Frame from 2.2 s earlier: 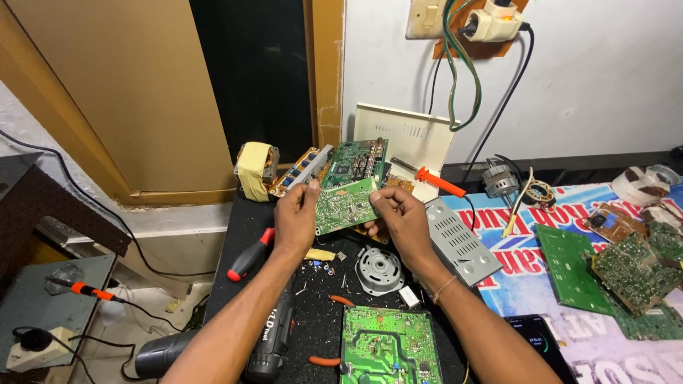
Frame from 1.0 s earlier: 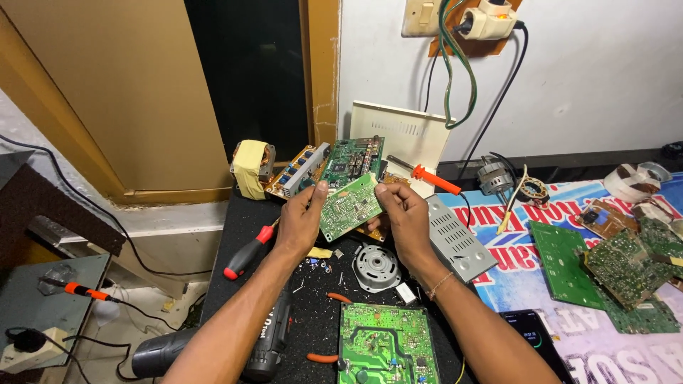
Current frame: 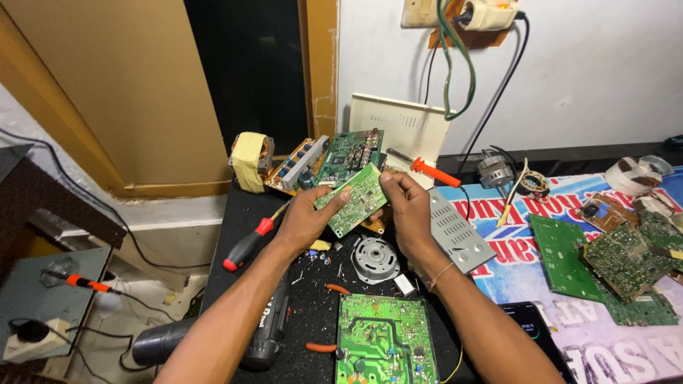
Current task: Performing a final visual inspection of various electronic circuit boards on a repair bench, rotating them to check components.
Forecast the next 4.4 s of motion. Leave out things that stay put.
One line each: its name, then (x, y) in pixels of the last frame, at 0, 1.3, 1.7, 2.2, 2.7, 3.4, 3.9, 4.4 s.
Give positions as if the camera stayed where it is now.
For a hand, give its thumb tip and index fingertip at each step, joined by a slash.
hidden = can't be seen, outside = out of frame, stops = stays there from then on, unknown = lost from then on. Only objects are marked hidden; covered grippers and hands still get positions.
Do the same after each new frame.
small green and tan circuit board: (353, 199) (312, 163) (322, 164) stops
left hand: (332, 184)/(331, 205) (299, 166)/(299, 172) (312, 172)/(302, 164) (306, 174)/(299, 171) (293, 172)/(297, 175) (299, 173)/(300, 176) (289, 173)/(291, 173) (290, 155)/(298, 161)
right hand: (382, 174)/(378, 185) (386, 174)/(376, 181) (385, 175)/(375, 181) (381, 179)/(371, 186) (390, 176)/(380, 184) (390, 176)/(380, 181) (383, 181)/(375, 177) (309, 254)/(301, 230)

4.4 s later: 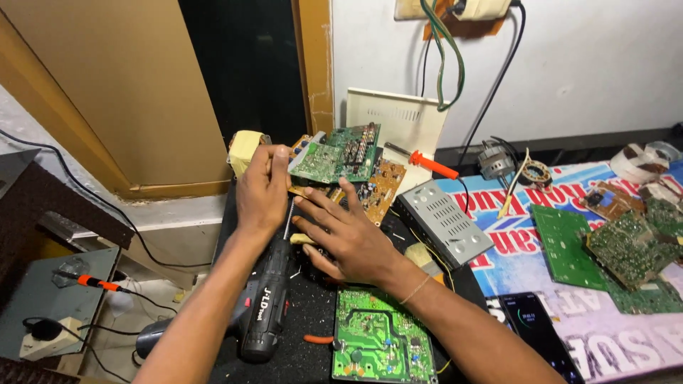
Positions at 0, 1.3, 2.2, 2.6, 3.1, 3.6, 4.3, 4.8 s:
left hand: (281, 151)/(290, 156) (319, 221)/(317, 225) (315, 230)/(314, 232) (317, 228)/(315, 232) (318, 223)/(315, 229) (323, 233)/(316, 238) stops
right hand: (302, 247)/(294, 223) (334, 210)/(334, 193) (340, 204)/(339, 170) (347, 198)/(359, 162) (357, 191)/(367, 152) (364, 189)/(360, 171) (362, 191)/(355, 176) (362, 191)/(356, 179)

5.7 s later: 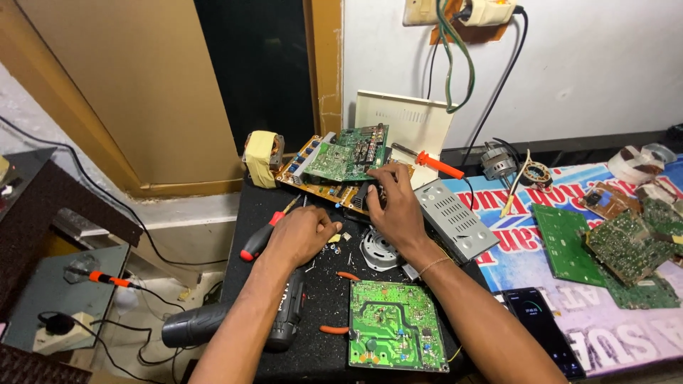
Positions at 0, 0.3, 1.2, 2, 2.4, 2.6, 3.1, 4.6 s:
right hand: (372, 188)/(366, 176) (372, 187)/(367, 176) (373, 187)/(367, 178) (373, 188)/(366, 180) (372, 188)/(366, 179) (372, 188)/(367, 179) (372, 188)/(367, 178) (337, 191)/(350, 180)

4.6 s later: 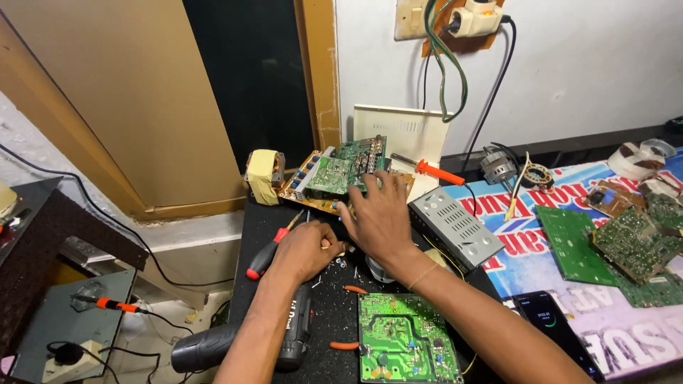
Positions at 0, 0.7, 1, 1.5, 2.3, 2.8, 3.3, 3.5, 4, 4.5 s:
small green and tan circuit board: (331, 175) (333, 174) (336, 173) (313, 168) (330, 206) (330, 205) (333, 192) (361, 172) (371, 174) (370, 178)
right hand: (341, 203)/(353, 192) (324, 194)/(333, 172) (328, 186)/(331, 170) (323, 188)/(315, 170) (342, 218)/(327, 206) (338, 230)/(327, 206) (347, 213)/(343, 193) (375, 188)/(369, 178) (391, 181)/(382, 179) (392, 178)/(381, 175)

